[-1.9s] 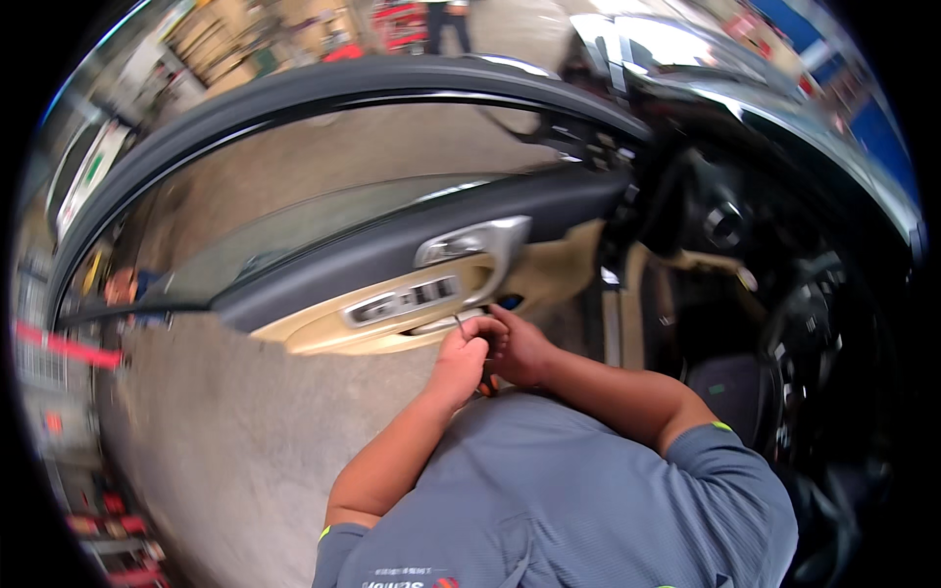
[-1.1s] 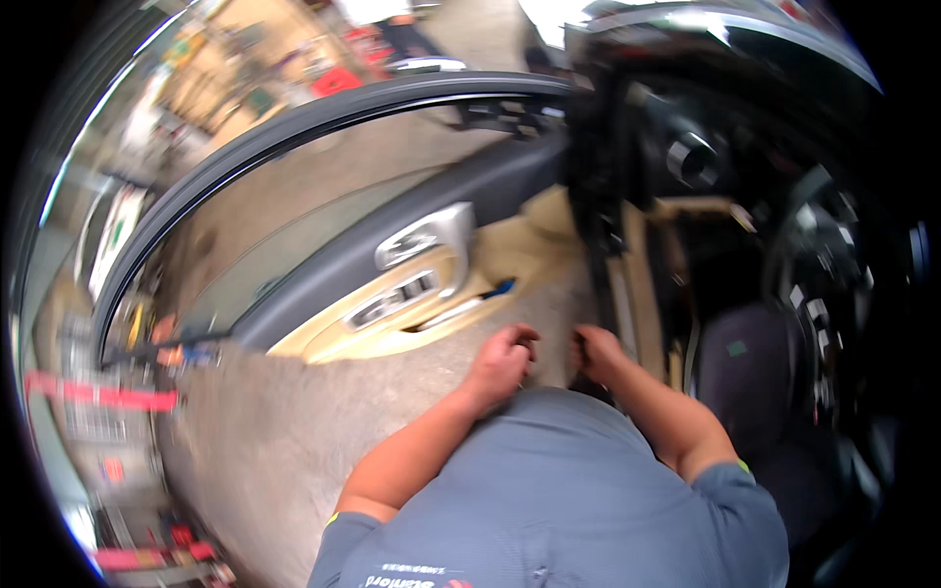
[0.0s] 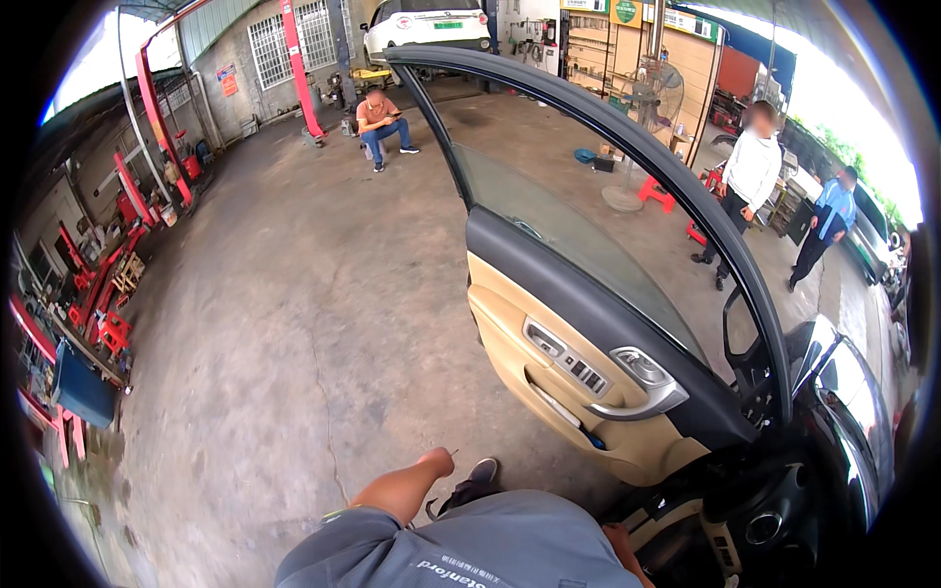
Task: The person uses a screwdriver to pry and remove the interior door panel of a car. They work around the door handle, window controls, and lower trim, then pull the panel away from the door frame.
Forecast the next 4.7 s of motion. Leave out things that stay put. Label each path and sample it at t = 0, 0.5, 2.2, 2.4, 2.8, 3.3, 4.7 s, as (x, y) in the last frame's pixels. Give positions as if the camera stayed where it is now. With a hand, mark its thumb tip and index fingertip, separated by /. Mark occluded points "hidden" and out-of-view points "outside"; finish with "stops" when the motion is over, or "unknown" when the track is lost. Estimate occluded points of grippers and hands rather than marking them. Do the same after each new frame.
black and orange screwdriver: hidden hidden hidden hidden (611, 572) (623, 575) (543, 492)
small metal screw: (454, 451) hidden hidden hidden hidden (482, 474) (567, 464)
left hand: (441, 469)/(442, 468) (441, 485)/(440, 481) (484, 482)/(454, 478) (480, 476)/(453, 471) (479, 478)/(450, 470) (484, 477)/(460, 471) (566, 480)/(559, 486)
right hand: (603, 526)/(602, 527) (628, 549)/(627, 548) (590, 560)/(590, 563) (593, 563)/(590, 567) (617, 564)/(619, 567) (634, 573)/(634, 572) (530, 496)/(533, 497)

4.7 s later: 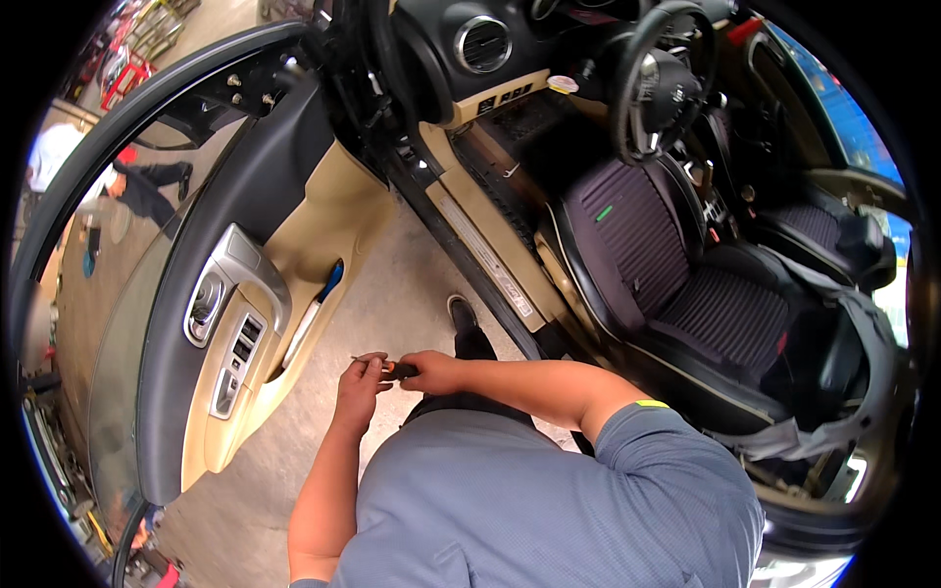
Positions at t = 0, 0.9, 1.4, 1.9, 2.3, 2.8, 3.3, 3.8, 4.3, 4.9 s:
black and orange screwdriver: (397, 370) (602, 241) (601, 228) (602, 231) stops
small green pry tool: (604, 213) (604, 213) (604, 213) (604, 213) (604, 213) (604, 213) (550, 218) (462, 228) (335, 252) (298, 260)
left hand: (375, 359)/(385, 359) (347, 429)/(346, 428) (375, 448)/(374, 448) (417, 458)/(415, 457) (395, 466)/(399, 465) (366, 456)/(368, 458) (384, 431)/(380, 429) (413, 470)/(414, 473) (316, 279)/(330, 273) (288, 250)/(297, 246)
right hand: (405, 387)/(406, 375) (595, 254)/(603, 246) (596, 236)/(599, 224) (577, 202)/(581, 194) (535, 205)/(539, 199) (593, 254)/(597, 254) (601, 201)/(605, 211) (610, 196)/(610, 201) (345, 246)/(349, 249) (309, 245)/(319, 257)

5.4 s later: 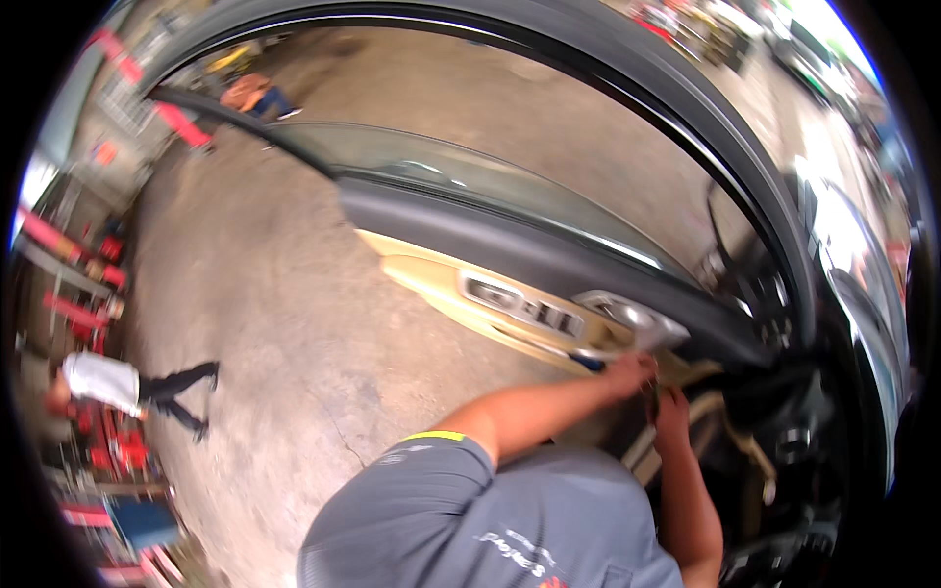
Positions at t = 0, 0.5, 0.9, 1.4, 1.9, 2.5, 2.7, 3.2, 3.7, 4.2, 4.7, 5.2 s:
small green pry tool: (654, 392) (660, 378) hidden hidden hidden hidden hidden hidden (824, 438) hidden hidden hidden
small silver trim cover: (670, 340) (670, 340) (670, 340) (670, 340) (664, 343) (677, 384) (660, 435) (816, 433) hidden hidden hidden hidden
left hand: (653, 370)/(653, 371) (662, 365)/(661, 372) (657, 368)/(651, 373) (628, 366)/(616, 368) (622, 354)/(608, 354) (631, 380)/(618, 384) (612, 422)/(606, 413) (612, 424)/(621, 412) (588, 413)/(594, 403) (586, 432)/(589, 424) (536, 440)/(535, 430) (544, 489)/(543, 478)
right hand: (662, 387)/(655, 384) (668, 382)/(661, 390) (654, 382)/(647, 382) (629, 371)/(622, 370) (632, 350)/(621, 356) (636, 390)/(625, 390) (627, 425)/(622, 418) (800, 437)/(808, 430) (819, 436)/(825, 428) (632, 521)/(637, 519) (664, 550)/(667, 550) (661, 551)/(669, 551)

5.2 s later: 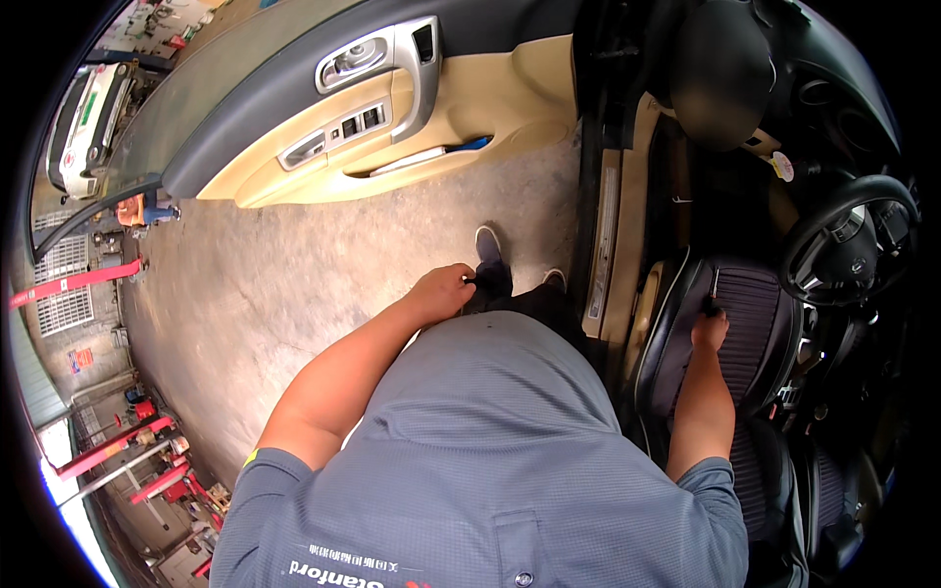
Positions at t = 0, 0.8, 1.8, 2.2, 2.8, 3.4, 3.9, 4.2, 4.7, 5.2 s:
black and orange screwdriver: (712, 306) (713, 313) (442, 90) (408, 81) (396, 75) (410, 73) (395, 74) (404, 72) (403, 81) (390, 62)
left hand: (472, 288)/(471, 278) (439, 294)/(442, 288) (417, 296)/(420, 291) (415, 286)/(420, 281) (368, 280)/(373, 273) (363, 246)/(371, 238) (462, 119)/(439, 129) (470, 118)/(456, 130) (459, 104)/(473, 129) (445, 98)/(480, 116)
right hand: (705, 314)/(716, 310) (706, 310)/(718, 307) (440, 83)/(450, 78) (440, 80)/(428, 85) (446, 74)/(431, 82) (453, 75)/(447, 91) (429, 89)/(453, 95) (429, 88)/(444, 94) (438, 92)/(445, 97) (440, 79)/(438, 92)

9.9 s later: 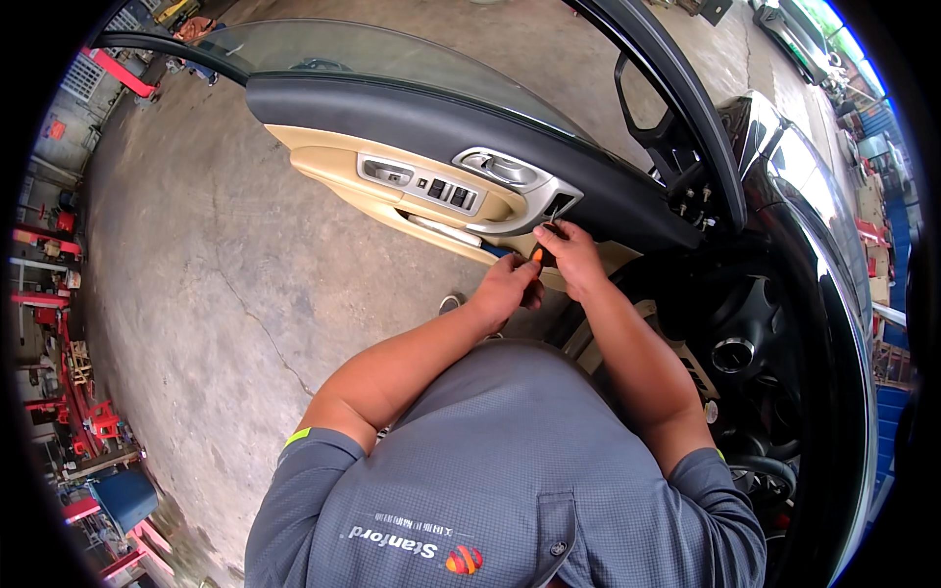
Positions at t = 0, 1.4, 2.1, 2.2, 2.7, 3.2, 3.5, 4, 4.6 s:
black and orange screwdriver: (540, 250) (546, 252) (546, 258) (547, 258) (542, 272) (546, 298) (566, 315) (590, 352) (613, 413)
small metal screw: hidden hidden hidden hidden (557, 212) (548, 238) hidden hidden hidden
left hand: (534, 260)/(538, 268) (537, 260)/(544, 268) (529, 252)/(536, 261) (529, 252)/(536, 261) (526, 253)/(532, 261) (545, 223)/(546, 231) (555, 256)/(554, 260) (563, 349)/(563, 344) (513, 316)/(512, 311)
right hand: (541, 233)/(540, 231) (545, 232)/(545, 229) (543, 241)/(550, 235) (543, 243)/(550, 234) (537, 262)/(545, 247) (537, 301)/(545, 277) (559, 320)/(562, 304) (575, 347)/(574, 349) (610, 393)/(611, 396)

